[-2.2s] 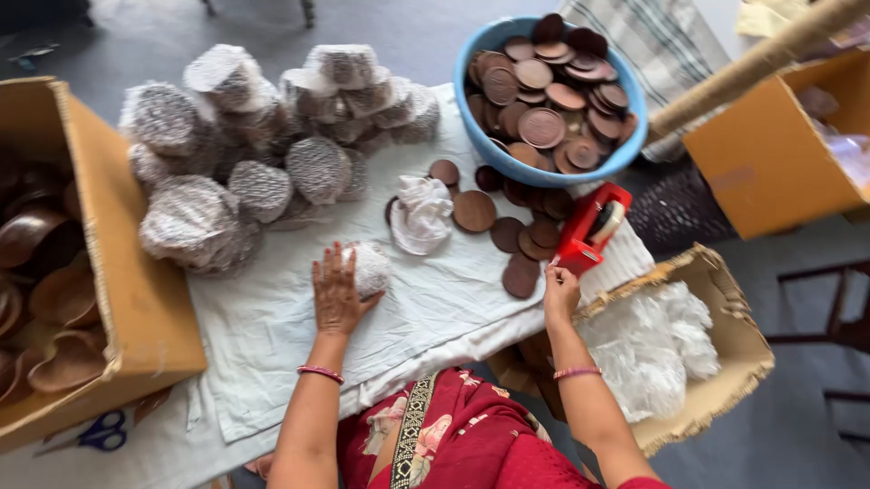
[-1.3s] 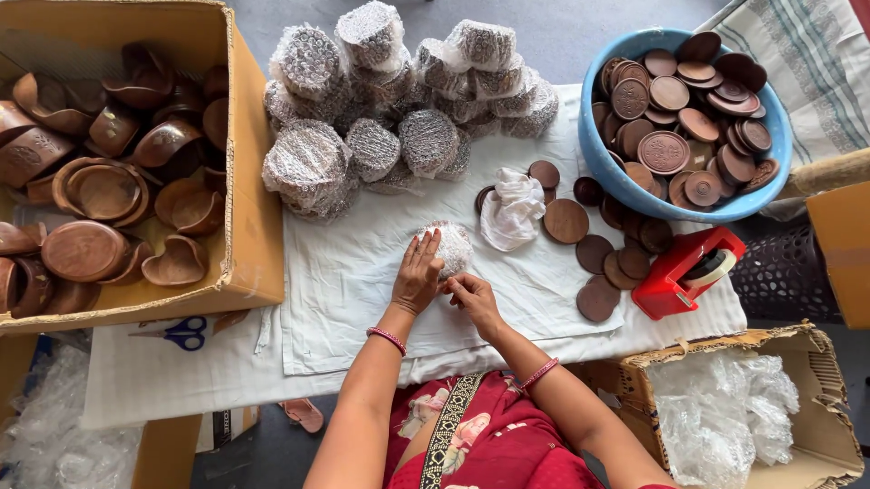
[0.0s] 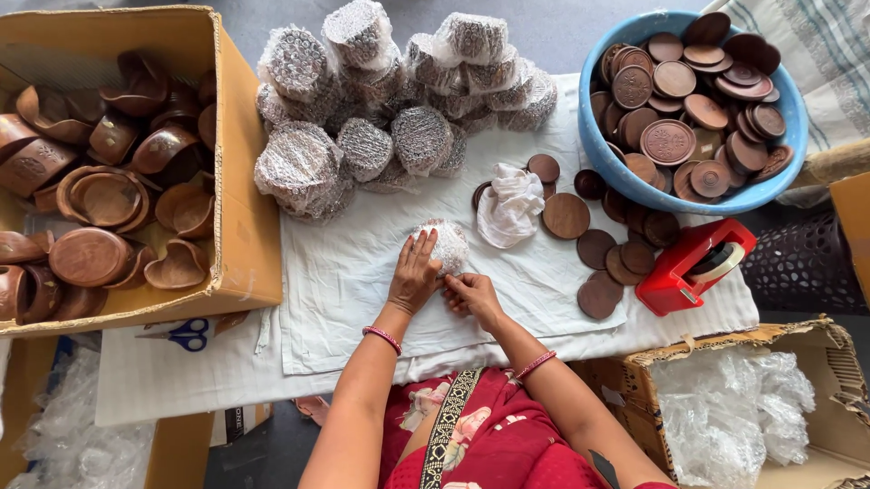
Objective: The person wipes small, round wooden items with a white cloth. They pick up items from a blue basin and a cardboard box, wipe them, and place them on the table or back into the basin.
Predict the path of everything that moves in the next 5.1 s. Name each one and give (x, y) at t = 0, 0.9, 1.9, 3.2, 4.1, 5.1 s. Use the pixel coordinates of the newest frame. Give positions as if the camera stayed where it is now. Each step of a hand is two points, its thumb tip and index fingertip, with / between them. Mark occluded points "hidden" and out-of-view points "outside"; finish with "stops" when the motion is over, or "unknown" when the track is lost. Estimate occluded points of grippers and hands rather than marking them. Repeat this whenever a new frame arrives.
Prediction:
bubble-wrapped bundle: (442, 247) (445, 245) (442, 227) (438, 223) (437, 221) (408, 113)
left hand: (446, 270)/(435, 262) (458, 269)/(443, 238) (457, 247)/(428, 214) (448, 241)/(422, 215) (411, 221)/(434, 230) (361, 232)/(377, 229)
right hand: (450, 276)/(446, 288) (451, 273)/(450, 291) (458, 251)/(453, 261) (454, 249)/(454, 255) (438, 266)/(447, 186) (412, 155)/(396, 74)

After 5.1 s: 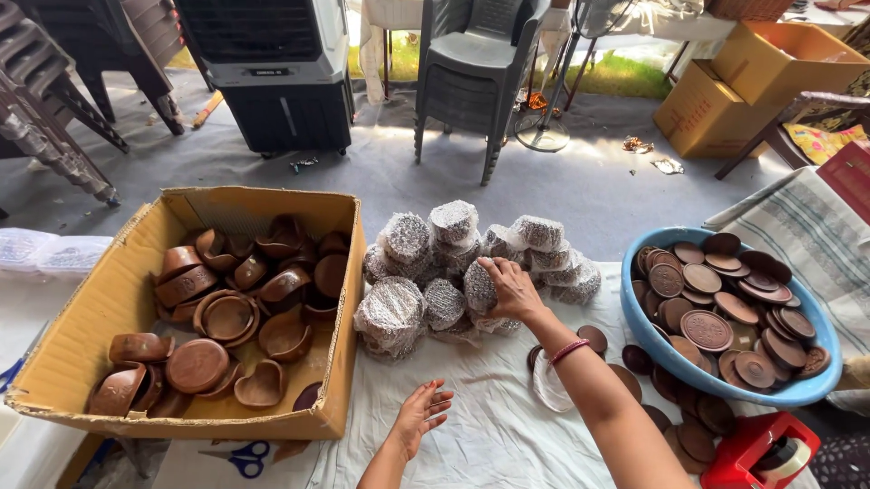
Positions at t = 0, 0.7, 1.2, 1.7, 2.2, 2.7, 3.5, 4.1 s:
bubble-wrapped bundle: (483, 285) (442, 286) stops
white wiping cloth: (549, 384) (549, 384) (549, 384) (549, 384) (538, 364) outside (560, 372) (560, 372)
left hand: (432, 382)/(443, 382) (414, 338)/(387, 287) (419, 334)/(389, 290) (426, 340)/(398, 296) outside/(488, 468) outside (172, 420)/(221, 343) (262, 322)/(262, 316)
right hand: (485, 320)/(481, 257) (452, 324)/(446, 261) (446, 318)/(442, 260) (453, 306)/(469, 267) (531, 379)/(515, 366) outside (449, 450)/(453, 423) (450, 462)/(457, 436)

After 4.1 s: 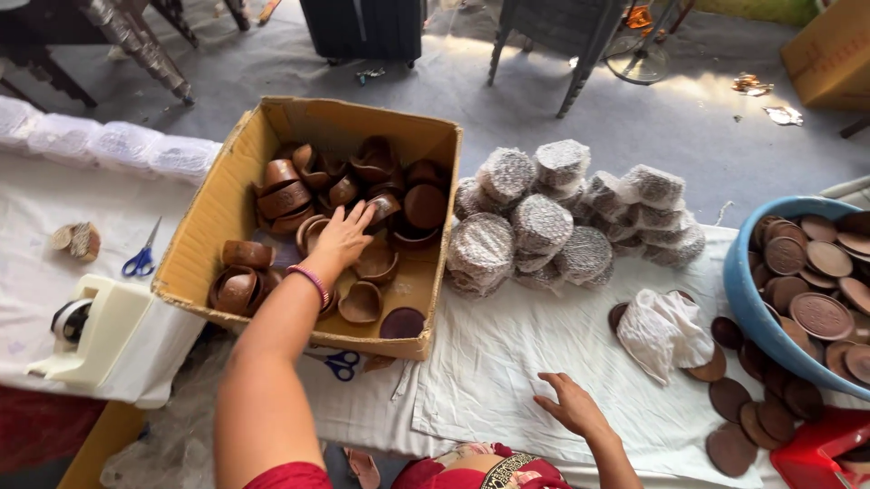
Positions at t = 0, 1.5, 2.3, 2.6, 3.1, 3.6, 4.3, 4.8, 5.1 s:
white wiping cloth: (663, 333) (696, 343) (593, 359) (608, 360) (606, 357) (625, 349) (619, 347) (622, 363) (630, 337)
round wooden coaster holder: (377, 261) (600, 357) (564, 365) (568, 357) (567, 352) hidden hidden (570, 351) (581, 348)
small dark wooden coaster: (682, 299) (682, 299) (682, 299) (682, 299) (705, 313) (727, 349) stops
plain brown wooden coaster: (701, 328) (701, 328) (701, 328) (701, 328) (698, 323) (724, 371) stops
large brown wooden coaster: (707, 363) (707, 363) (707, 363) (755, 361) (796, 393) stops
light carved wooden coaster: (701, 361) (701, 361) (701, 361) (725, 387) (710, 407) stops
dark rimmed wooden coaster: (620, 318) (620, 318) (629, 319) (648, 346) (682, 394) stops
left hand: (359, 245)/(359, 240) (597, 408)/(601, 354) (548, 341)/(570, 338) (566, 335)/(572, 332) (564, 336)/(568, 332) (551, 333)/(567, 329) (550, 335)/(558, 334) stops
right hand: (535, 399)/(541, 376) (682, 357)/(689, 348) (626, 320)/(624, 297) (661, 361)/(672, 342) (662, 324)/(676, 302) (566, 357)/(566, 328) (568, 340)/(563, 317) (576, 365)/(566, 342) (593, 327)/(593, 308)

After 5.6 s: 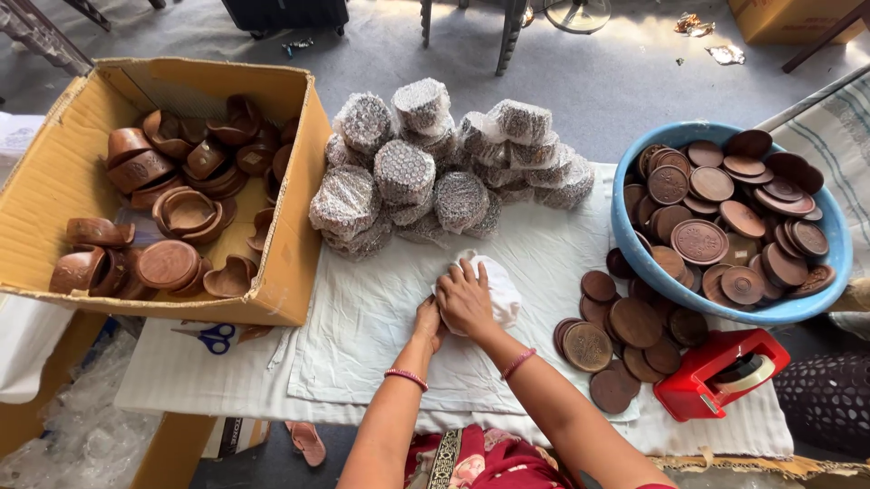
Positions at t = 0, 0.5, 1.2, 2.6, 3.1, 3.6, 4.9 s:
white wiping cloth: (484, 289) (512, 304) (511, 290) (492, 279) (492, 290) (514, 283) (517, 280)
round wooden coaster holder: (453, 302) (470, 295) (468, 294) (462, 303) (460, 303) (473, 299) hidden
left hand: (442, 290)/(448, 283) (445, 287)/(455, 284) (445, 285)/(452, 283) (444, 281)/(455, 285) (438, 283)/(451, 284) (458, 291)/(456, 285) (473, 267)/(501, 268)
right hand: (437, 288)/(439, 274) (485, 298)/(498, 271) (486, 289)/(499, 262) (444, 276)/(450, 270) (445, 310)/(442, 284) (482, 287)/(489, 270) (481, 283)/(487, 279)

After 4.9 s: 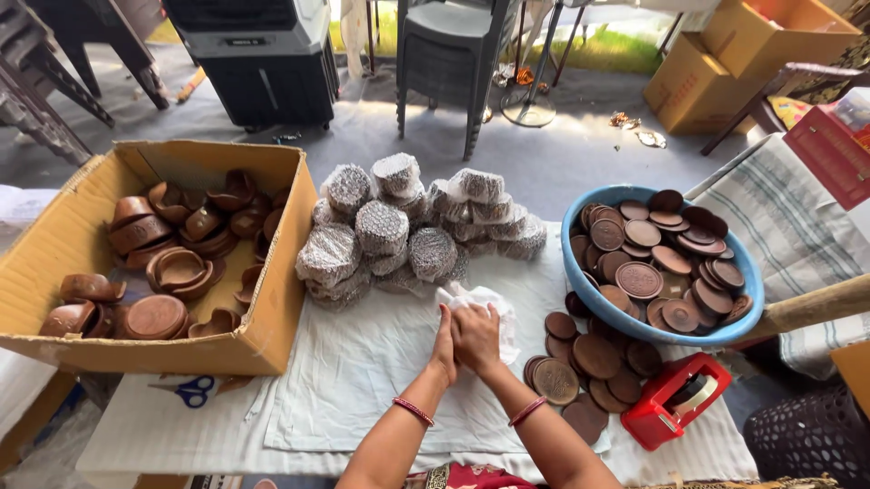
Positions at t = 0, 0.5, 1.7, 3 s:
white wiping cloth: (480, 316) (488, 348) (441, 328) (436, 326)
round wooden coaster holder: hidden (465, 352) (443, 357) (441, 355)
left hand: (440, 307)/(467, 311) (443, 291)/(472, 316) (428, 328)/(430, 322) (427, 332)/(430, 331)
right hand: (448, 320)/(454, 317) (480, 316)/(468, 321) (440, 349)/(441, 346) (438, 348)/(433, 343)

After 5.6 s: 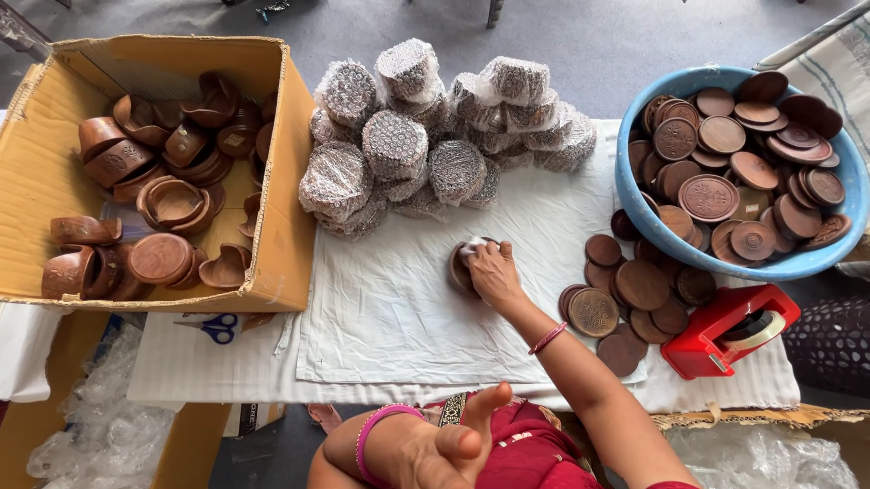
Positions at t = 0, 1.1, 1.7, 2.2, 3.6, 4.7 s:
white wiping cloth: (474, 249) (486, 302) (491, 267) (485, 255) (495, 230) (499, 245)
round wooden coaster holder: (472, 268) (478, 259) (474, 241) (466, 248) (469, 255) (464, 256)
left hand: (484, 459)/(481, 431) (475, 296)/(458, 269) (449, 230)/(466, 231) (440, 232)/(461, 234) (440, 235)/(459, 240) (432, 237)/(455, 240)
right hand: (477, 268)/(470, 263) (475, 268)/(481, 267) (489, 253)/(491, 242) (474, 238)/(488, 215) (487, 215)/(492, 212) (462, 223)/(474, 203)

